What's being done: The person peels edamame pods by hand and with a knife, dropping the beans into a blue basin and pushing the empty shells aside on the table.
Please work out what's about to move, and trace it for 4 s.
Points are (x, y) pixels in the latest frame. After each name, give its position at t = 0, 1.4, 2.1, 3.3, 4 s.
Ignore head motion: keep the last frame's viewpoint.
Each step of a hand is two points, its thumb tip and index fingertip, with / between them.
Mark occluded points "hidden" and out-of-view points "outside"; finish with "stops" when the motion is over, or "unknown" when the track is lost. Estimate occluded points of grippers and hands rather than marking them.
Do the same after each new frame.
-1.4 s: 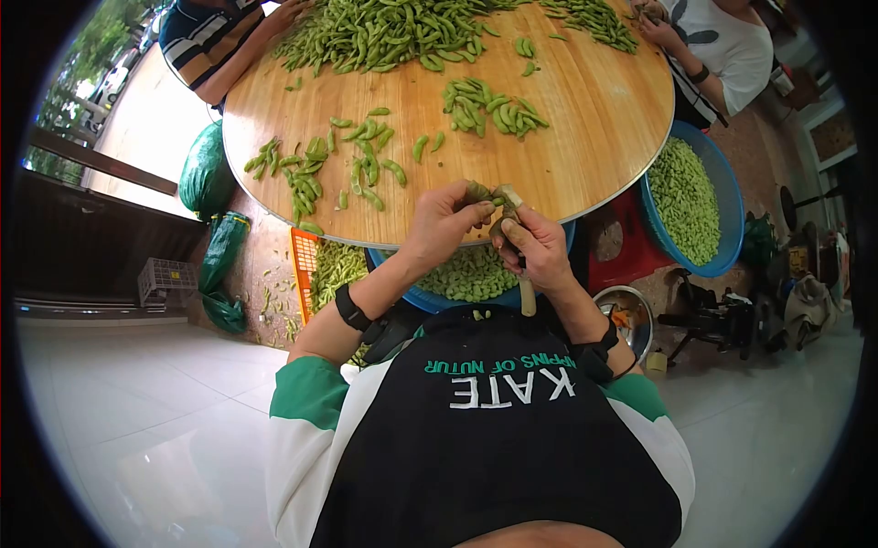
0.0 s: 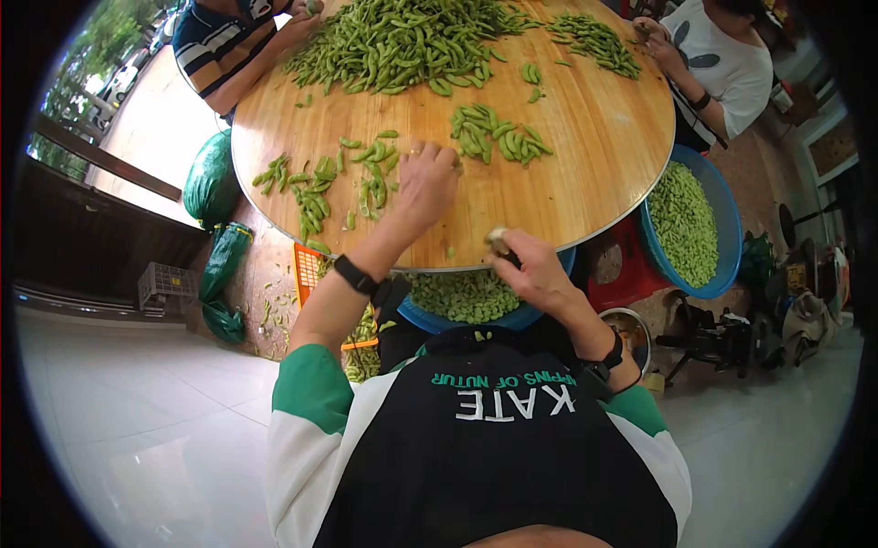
small knife with cream handle: (512, 258) (521, 283) (516, 266) (554, 274) (523, 266)
left hand: (453, 168)/(449, 161) (484, 223)/(487, 221) (440, 194)/(439, 187) (475, 264)/(486, 256) (494, 200)/(496, 197)
right hand: (493, 260)/(495, 241) (502, 243)/(491, 214) (496, 259)/(499, 250) (544, 223)/(536, 220) (518, 216)/(504, 200)

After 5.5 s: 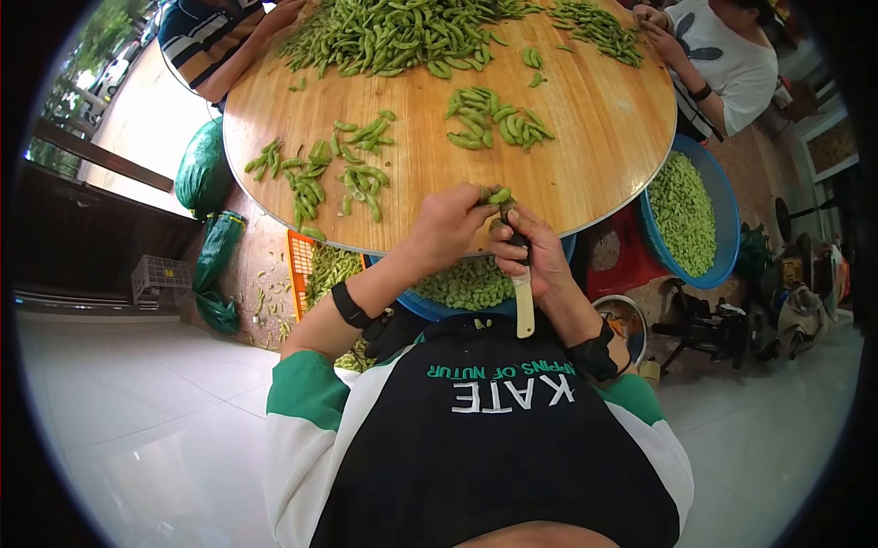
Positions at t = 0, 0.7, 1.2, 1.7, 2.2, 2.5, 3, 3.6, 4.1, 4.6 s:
small knife with cream handle: (521, 277) (528, 241) (537, 267) (527, 254) (518, 262) (526, 268) (521, 265) (532, 253) (537, 251) (544, 272)
green edamame pod: (498, 197) (482, 211) hidden hidden hidden hidden hidden hidden hidden hidden
green edamame pod: hidden hidden hidden (505, 180) (500, 187) (505, 189) (504, 186) (499, 211) (472, 213) hidden
left hand: (492, 206)/(491, 197) (463, 216)/(467, 208) (453, 145)/(457, 135) (492, 192)/(493, 189) (487, 194)/(488, 191) (489, 197)/(491, 196) (491, 195)/(485, 207) (489, 220)/(483, 219) (462, 236)/(467, 226) (462, 138)/(467, 130)
right hand: (516, 211)/(503, 206) (507, 218)/(507, 205) (514, 224)/(501, 210) (519, 198)/(504, 185) (511, 205)/(497, 193) (520, 204)/(507, 197) (516, 206)/(504, 202) (502, 219)/(504, 208) (513, 236)/(515, 229) (512, 251)/(507, 241)

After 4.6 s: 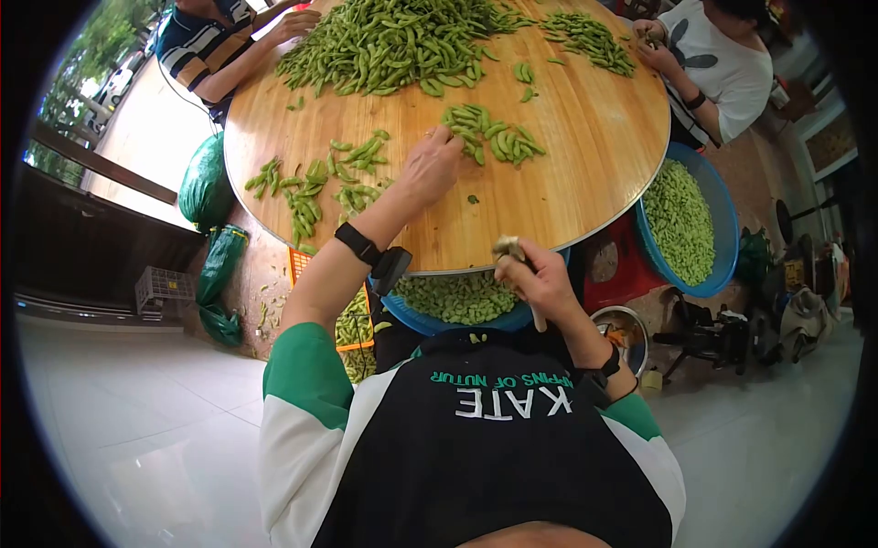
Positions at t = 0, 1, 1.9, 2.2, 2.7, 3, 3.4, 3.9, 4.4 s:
small knife with cream handle: (532, 288) (515, 282) (519, 289) (518, 249) (510, 250) (529, 246) (516, 300) (539, 266) (545, 255)
green edamame pod: hidden (490, 212) (493, 220) (491, 233) (494, 231) (495, 239) (481, 295) (454, 195) hidden
left hand: (453, 156)/(458, 148) (479, 210)/(487, 213) (483, 220)/(479, 237) (485, 237)/(480, 238) (484, 232)/(489, 230) (485, 240)/(493, 238) (462, 288)/(473, 285) (438, 189)/(450, 177) (436, 177)/(418, 132)
right hand: (500, 268)/(496, 258) (505, 231)/(490, 219) (504, 237)/(490, 226) (498, 235)/(502, 225) (496, 245)/(504, 235) (508, 241)/(517, 235) (495, 298)/(501, 287) (522, 223)/(520, 225) (534, 213)/(533, 219)

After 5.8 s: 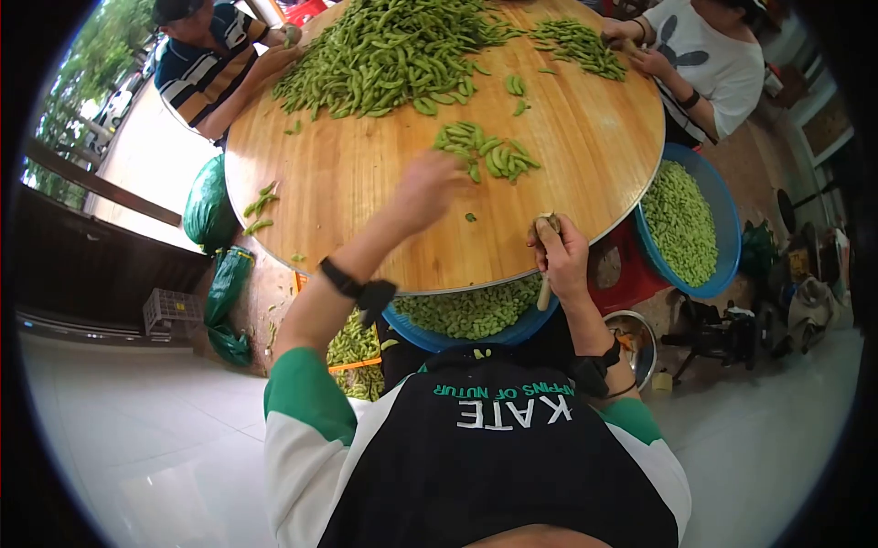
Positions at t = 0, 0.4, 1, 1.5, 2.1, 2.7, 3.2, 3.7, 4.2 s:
small knife with cream handle: (547, 271) (548, 270) (511, 288) (510, 302) (506, 310) (510, 315) (508, 301) (497, 277) (499, 304)
green edamame pod: hidden hidden (486, 214) (479, 233) (482, 239) (482, 243) (482, 245) (477, 273) hidden
handful of edamame pods: (509, 160) (492, 180) (430, 208) stops
left hand: (455, 185)/(463, 175) (491, 175)/(491, 165) (486, 221)/(485, 217) (471, 248)/(475, 251) (470, 252)/(475, 251) (474, 249)/(471, 240) (474, 256)/(470, 264) (469, 285)/(457, 284) (352, 288)/(358, 278)
right hand: (543, 222)/(536, 231) (546, 224)/(537, 227) (501, 237)/(485, 223) (503, 247)/(483, 230) (494, 258)/(477, 250) (497, 252)/(487, 248) (488, 262)/(485, 251) (485, 271)/(484, 256) (479, 312)/(476, 301)

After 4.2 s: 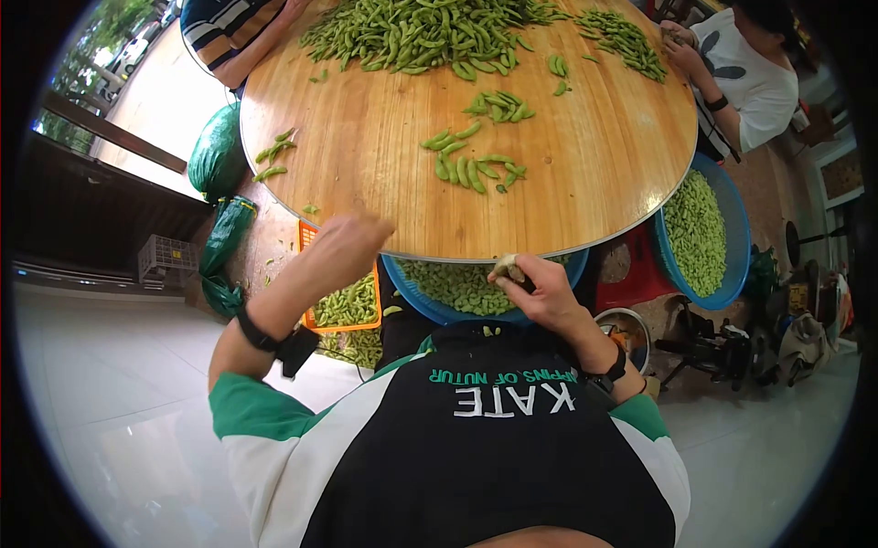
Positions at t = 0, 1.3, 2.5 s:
left hand: (369, 247)/(376, 237) (498, 218)/(493, 225) (501, 226)/(493, 214)
right hand: (502, 288)/(501, 275) (524, 235)/(502, 213) (529, 227)/(508, 211)

